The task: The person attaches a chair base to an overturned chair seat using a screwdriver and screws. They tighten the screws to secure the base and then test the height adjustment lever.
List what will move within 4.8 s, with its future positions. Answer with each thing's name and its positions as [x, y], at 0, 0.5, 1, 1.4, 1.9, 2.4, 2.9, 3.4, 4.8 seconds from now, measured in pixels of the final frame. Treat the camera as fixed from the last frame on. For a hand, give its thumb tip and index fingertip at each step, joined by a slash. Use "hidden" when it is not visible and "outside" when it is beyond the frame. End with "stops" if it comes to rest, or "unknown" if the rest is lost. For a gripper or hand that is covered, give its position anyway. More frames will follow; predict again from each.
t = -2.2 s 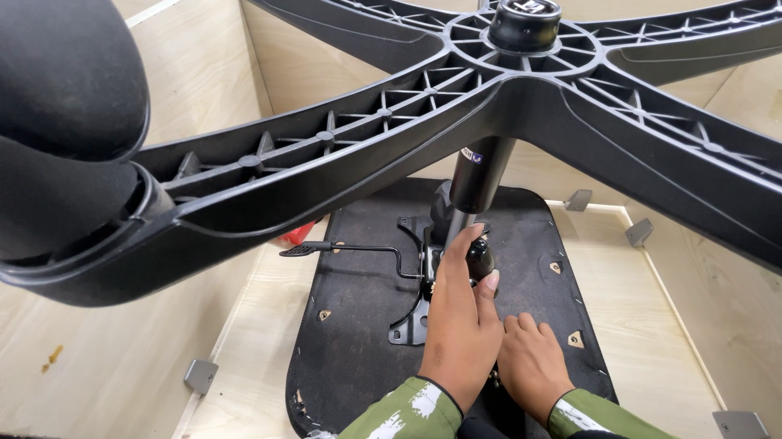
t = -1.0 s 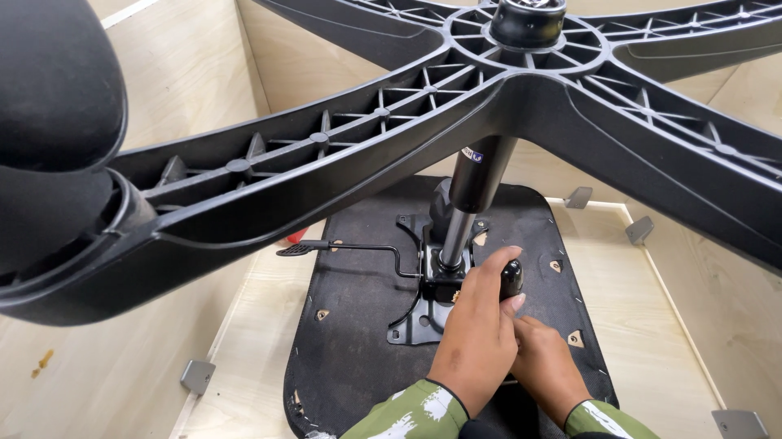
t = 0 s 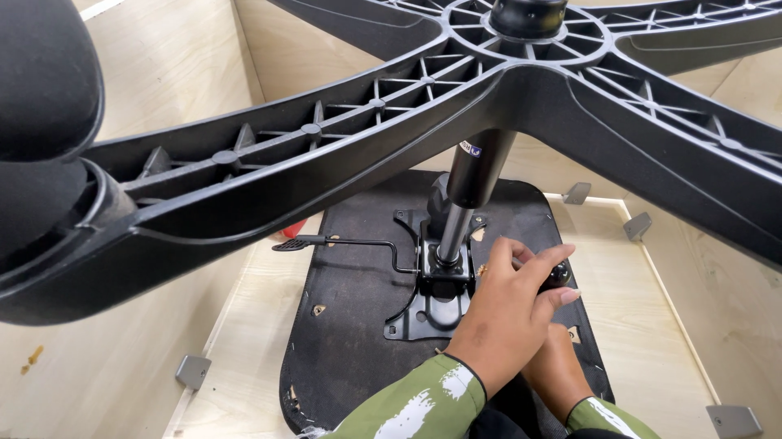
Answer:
black-handled screwdriver: [551, 283] [542, 281] [533, 272] [541, 267] [532, 273] [522, 274] [525, 263] [532, 270] [567, 290]
left hand: [561, 293]/[566, 251] [566, 286]/[555, 255] [549, 277]/[539, 242] [543, 273]/[552, 235] [551, 277]/[540, 248] [549, 272]/[534, 241] [526, 266]/[538, 234] [553, 273]/[553, 240] [579, 292]/[598, 276]
right hand: [512, 334]/[511, 325] [507, 335]/[508, 327] [510, 327]/[514, 314] [509, 324]/[515, 306] [508, 330]/[513, 307] [510, 324]/[512, 311] [504, 323]/[510, 293] [508, 332]/[508, 324] [502, 330]/[512, 303]

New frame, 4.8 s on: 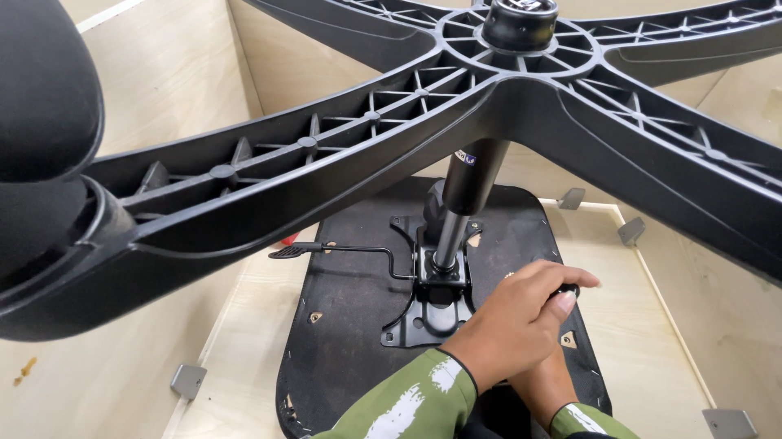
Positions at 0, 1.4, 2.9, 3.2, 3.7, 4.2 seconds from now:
black-handled screwdriver: [563, 294] [515, 280] [527, 314] [525, 312] [533, 312] [525, 320]
left hand: [575, 297]/[594, 280] [541, 286]/[523, 252] [470, 304]/[478, 293] [470, 307]/[479, 297] [459, 307]/[471, 296] [460, 304]/[470, 294]
right hand: [500, 334]/[510, 307] [518, 301]/[517, 265] [544, 314]/[527, 299] [539, 317]/[533, 301] [572, 312]/[550, 293] [532, 330]/[527, 314]

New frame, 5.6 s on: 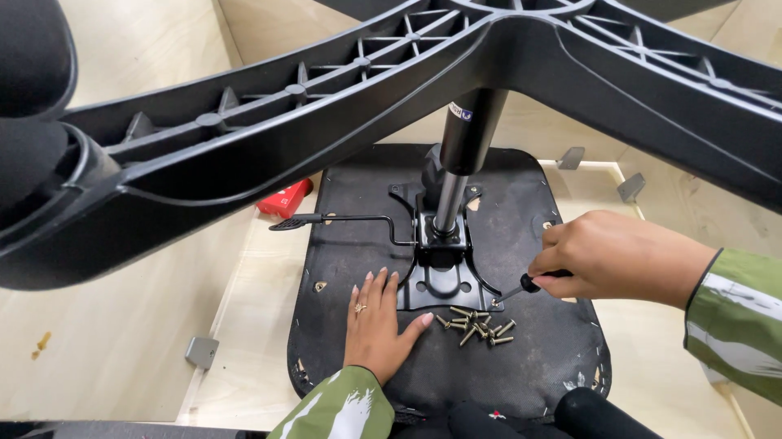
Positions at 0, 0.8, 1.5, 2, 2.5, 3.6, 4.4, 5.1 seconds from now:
black-handled screwdriver: [530, 283] [528, 287] [514, 279] [513, 275] [528, 272] [521, 267] [521, 276] [553, 280]
left hand: [428, 315]/[389, 273] [429, 317]/[388, 271] [430, 315]/[389, 272] [430, 315]/[389, 272] [432, 315]/[391, 272] [430, 313]/[391, 270] [428, 311]/[394, 269] [429, 329]/[432, 312]
right hand: [546, 287]/[532, 276] [532, 285]/[547, 270] [524, 285]/[513, 273] [514, 268]/[512, 261] [528, 264]/[540, 254] [520, 266]/[537, 246] [515, 265]/[532, 243] [571, 304]/[553, 303]

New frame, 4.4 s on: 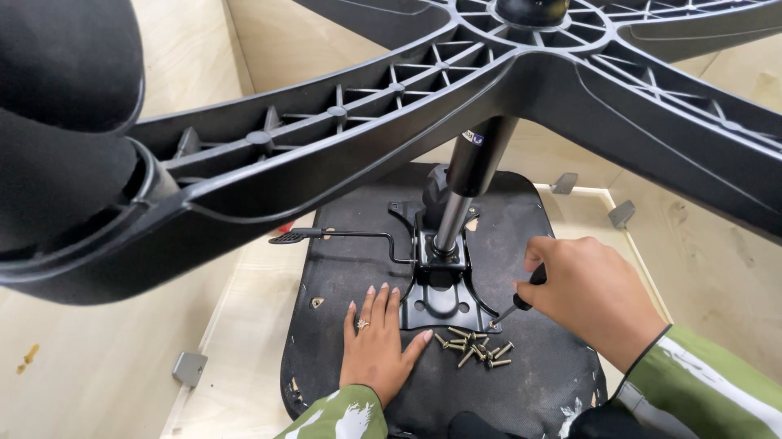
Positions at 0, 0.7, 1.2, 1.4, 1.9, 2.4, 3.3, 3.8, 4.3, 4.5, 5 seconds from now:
black-handled screwdriver: [523, 299] [551, 300] [564, 317] stops
short metal screw: [440, 340] [434, 344] [369, 311] [379, 306] [387, 310] hidden hidden [432, 347] stops
metal screw: hidden hidden [451, 336] [451, 336] [451, 336] [451, 336] [457, 329] [446, 305] [381, 306] [384, 310] [387, 310]
left hand: [427, 332]/[392, 289] [429, 351]/[432, 333] [373, 313]/[365, 295] [380, 311]/[377, 303] [389, 312]/[382, 305] [389, 315]/[387, 314] [453, 326]/[462, 320] [439, 310]/[438, 307] [384, 310]/[381, 298] [387, 313]/[383, 303] [386, 310]/[384, 313]
right hand: [517, 287]/[533, 265] [570, 325]/[551, 324] [536, 352]/[541, 335] stops

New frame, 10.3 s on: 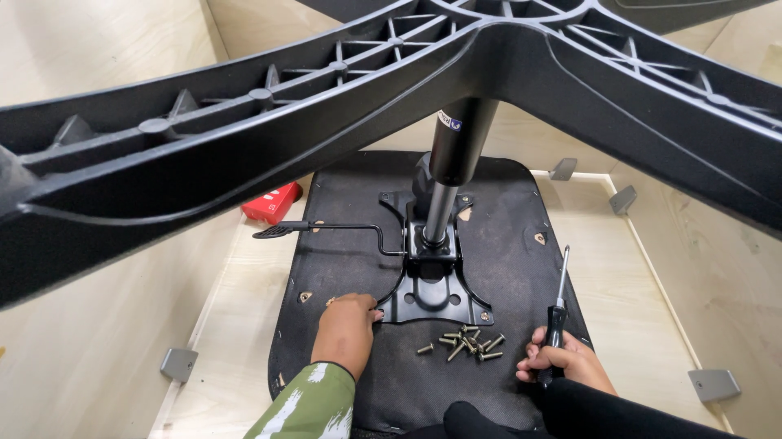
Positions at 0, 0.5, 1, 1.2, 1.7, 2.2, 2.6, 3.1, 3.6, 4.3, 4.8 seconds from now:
left hand: [379, 310]/[373, 311] [385, 310]/[368, 297] [378, 312]/[384, 302] [385, 303]/[368, 301] [380, 311]/[380, 306] [373, 302]/[357, 317] [377, 312]/[372, 311] [380, 305]/[367, 317] [376, 322]/[372, 318] [382, 300]/[371, 309] [384, 313]/[377, 307]

